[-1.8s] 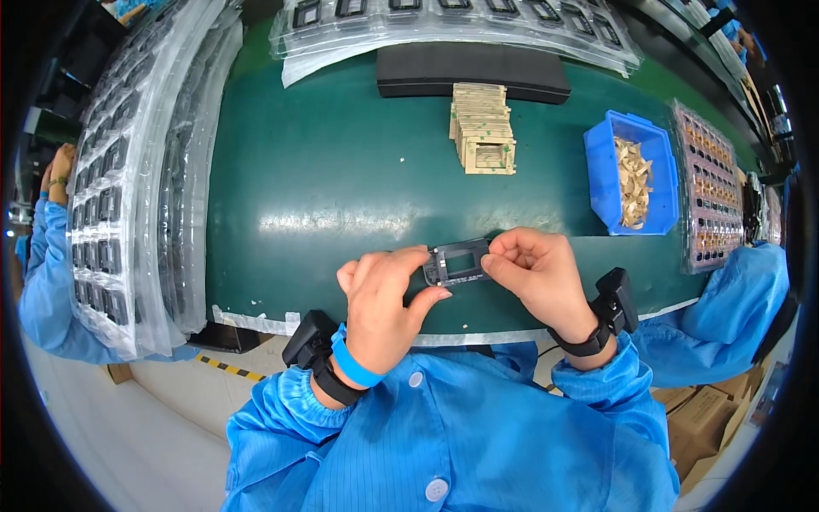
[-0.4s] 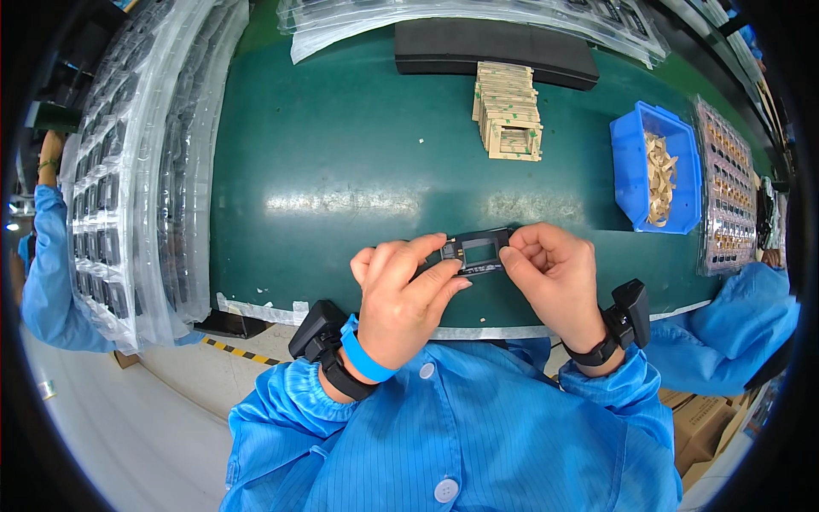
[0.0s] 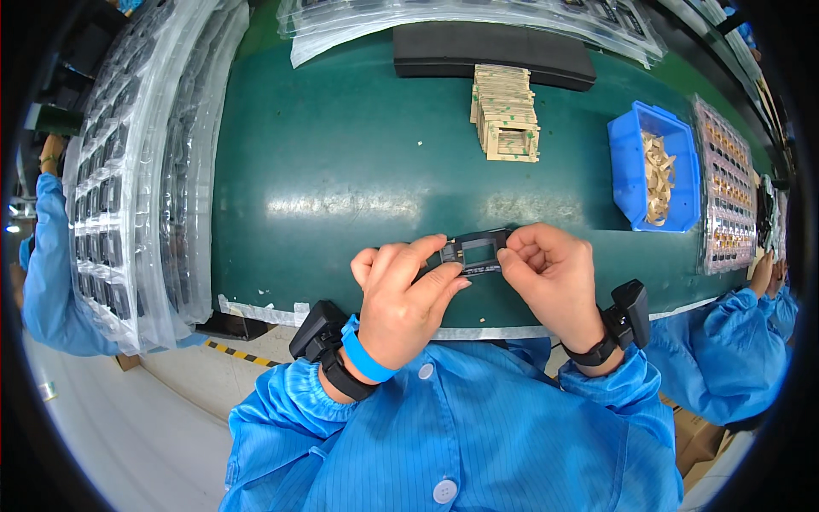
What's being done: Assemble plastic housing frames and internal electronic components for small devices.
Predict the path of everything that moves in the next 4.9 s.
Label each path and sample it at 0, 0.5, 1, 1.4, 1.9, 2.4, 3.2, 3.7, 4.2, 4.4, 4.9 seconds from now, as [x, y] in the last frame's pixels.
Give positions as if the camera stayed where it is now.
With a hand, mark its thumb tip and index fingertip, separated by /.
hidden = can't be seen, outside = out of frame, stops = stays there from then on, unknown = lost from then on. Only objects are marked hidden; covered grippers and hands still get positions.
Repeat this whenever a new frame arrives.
tan backing paper strip: hidden hidden hidden hidden hidden hidden hidden [461, 242] [487, 238] [497, 237] [524, 233]
left hand: [459, 289]/[455, 270] [456, 291]/[461, 257] [462, 286]/[442, 225] [471, 277]/[452, 235] [463, 228]/[470, 210] [470, 229]/[471, 213] [449, 288]/[468, 273] [454, 290]/[472, 277] [456, 287]/[476, 270] [456, 287]/[476, 270] [451, 287]/[468, 276]
right hand: [504, 255]/[507, 255] [501, 257]/[507, 254] [515, 247]/[511, 235] [511, 240]/[512, 220] [496, 236]/[498, 218] [495, 228]/[504, 231] [515, 265]/[502, 243] [509, 274]/[490, 252] [467, 249]/[462, 244] [463, 248]/[459, 241] [560, 233]/[552, 226]

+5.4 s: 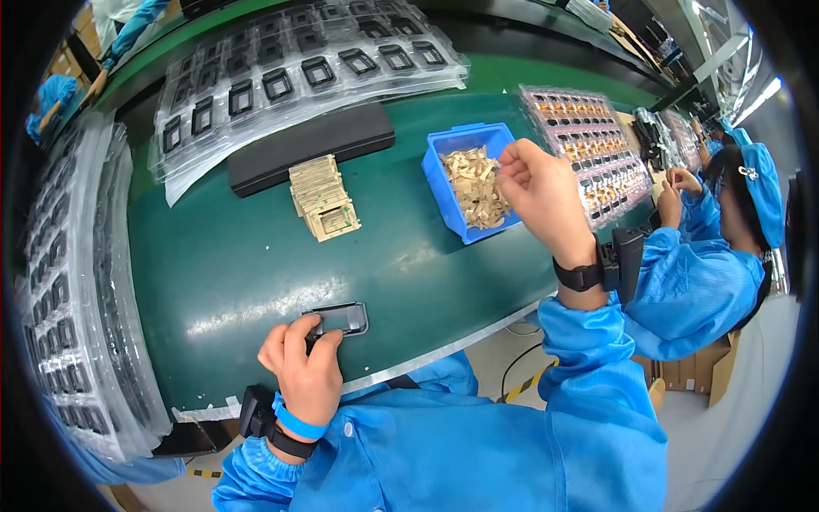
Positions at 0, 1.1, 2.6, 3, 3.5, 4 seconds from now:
black plastic housing frame: [335, 321] [346, 302] [356, 316] [351, 322] [357, 313] [342, 314]
tan backing paper strip: hidden hidden [347, 309] [349, 310] [461, 215] hidden
left hand: [330, 347]/[334, 340] [341, 320]/[329, 320] [369, 347]/[343, 325] [368, 348]/[344, 325] [370, 345]/[327, 302] [338, 344]/[306, 292]
right hand: [507, 173]/[509, 167] [364, 306]/[375, 307] [359, 299]/[369, 291] [363, 300]/[369, 295] [479, 216]/[483, 213] [519, 168]/[525, 169]

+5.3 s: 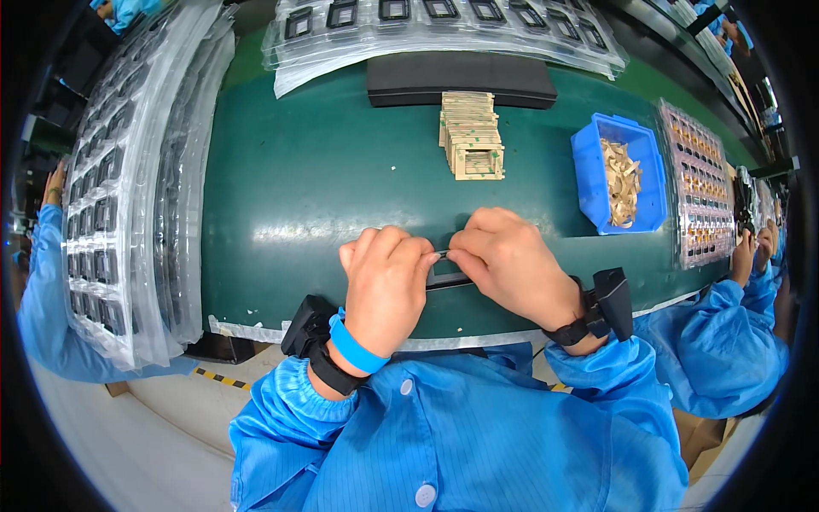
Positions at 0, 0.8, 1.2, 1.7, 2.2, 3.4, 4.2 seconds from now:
black plastic housing frame: [447, 270] [546, 3] outside hidden hidden hidden hidden
black plastic housing frame: hidden outside outside outside [460, 184] [484, 264] [484, 264]
black adhesive gasket: hidden hidden hidden hidden hidden [467, 229] [496, 232]
tan gasket backing paper: hidden hidden hidden hidden hidden [465, 226] [490, 218]
left hand: [429, 259]/[428, 256] [441, 277]/[439, 258] [444, 279]/[439, 266] [449, 274]/[444, 265] [422, 258]/[399, 223] [435, 247]/[434, 236] [461, 257]/[463, 266]
right hand: [457, 263]/[461, 255] [561, 14]/[562, 22] outside/[522, 3] outside [491, 182]/[499, 182] [489, 253]/[485, 243] [493, 276]/[505, 266]

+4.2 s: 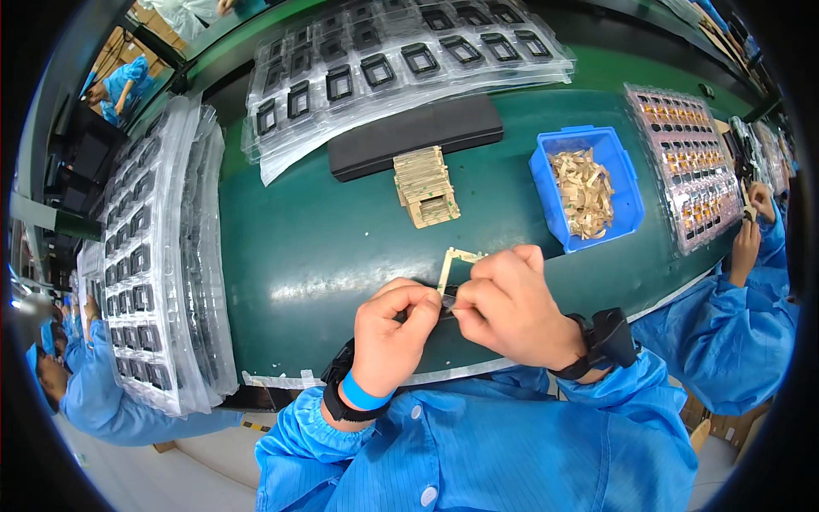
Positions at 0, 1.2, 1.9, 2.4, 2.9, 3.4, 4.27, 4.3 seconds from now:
black plastic housing frame: [447, 307] [447, 307] [447, 307] [447, 307] [447, 307] [447, 307] [430, 308] [430, 310]
black adhesive gasket: [459, 274] [515, 247] [579, 228] [619, 214] [529, 230] [469, 288] [439, 306] [439, 307]
tan gasket backing paper: [452, 262] hidden [544, 218] hidden hidden hidden hidden hidden
left hand: [434, 300]/[439, 307] [514, 268]/[513, 262] [543, 237]/[540, 233] [543, 168]/[544, 157] [506, 230]/[506, 238] [450, 293]/[449, 291] [421, 341]/[403, 303] [422, 341]/[404, 304]
right hand: [461, 314]/[465, 304] [533, 266]/[540, 245] [617, 228]/[623, 222] [637, 229]/[641, 223] [530, 277]/[539, 263] [488, 286]/[493, 278] [458, 300]/[465, 304] [458, 301]/[465, 304]

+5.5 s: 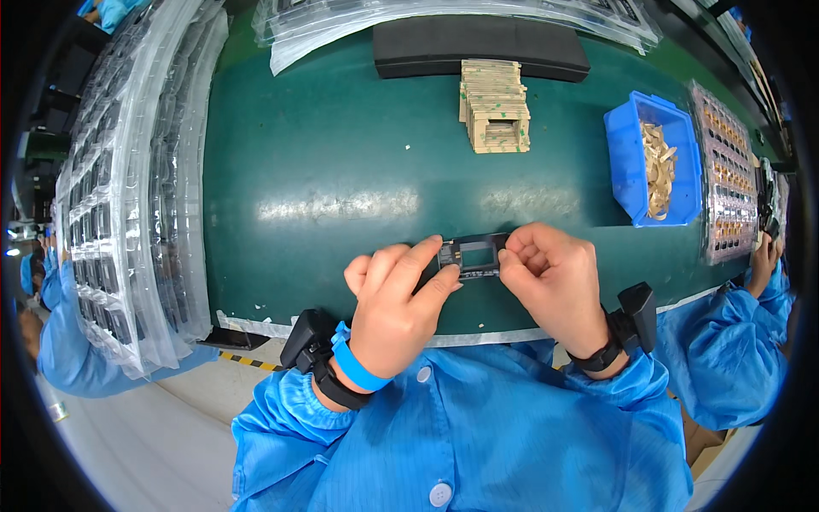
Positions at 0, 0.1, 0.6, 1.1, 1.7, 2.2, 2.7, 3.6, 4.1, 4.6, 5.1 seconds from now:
left hand: [449, 293]/[452, 272] [449, 293]/[452, 272] [443, 292]/[456, 256] [442, 292]/[455, 268] [444, 288]/[445, 262] [470, 296]/[450, 252] [463, 234]/[469, 212] [473, 236]/[468, 221] [454, 288]/[475, 272] [465, 294]/[476, 274] [462, 292]/[484, 272]
right hand: [503, 258]/[511, 257] [504, 260]/[511, 258] [502, 259]/[511, 255] [502, 260]/[511, 257] [502, 259]/[511, 255] [530, 235]/[528, 218] [509, 240]/[507, 223] [507, 230]/[515, 235] [520, 260]/[525, 257] [518, 268]/[496, 251] [470, 253]/[463, 245]

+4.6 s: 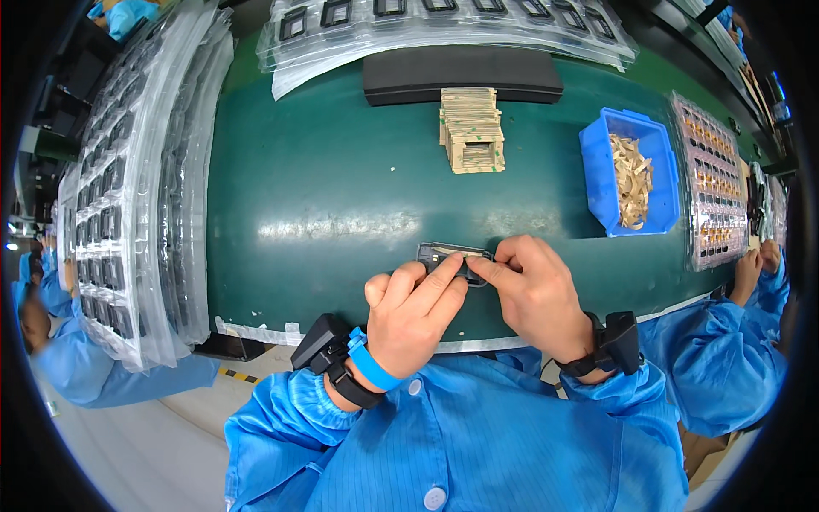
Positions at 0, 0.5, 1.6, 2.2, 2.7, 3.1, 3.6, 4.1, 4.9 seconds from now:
left hand: [448, 305]/[457, 286] [445, 303]/[465, 284] [438, 302]/[458, 285] [454, 267]/[454, 249] [455, 249]/[449, 237] [452, 259]/[444, 246] [461, 295]/[429, 221] [462, 300]/[448, 265] [467, 306]/[456, 273]
right hand: [498, 281]/[476, 264] [451, 266]/[444, 258] [642, 203]/[644, 196] [523, 248]/[525, 239] [492, 252]/[493, 253] [480, 289]/[487, 289] [488, 268]/[480, 243] [466, 264]/[474, 253] [484, 252]/[491, 250]

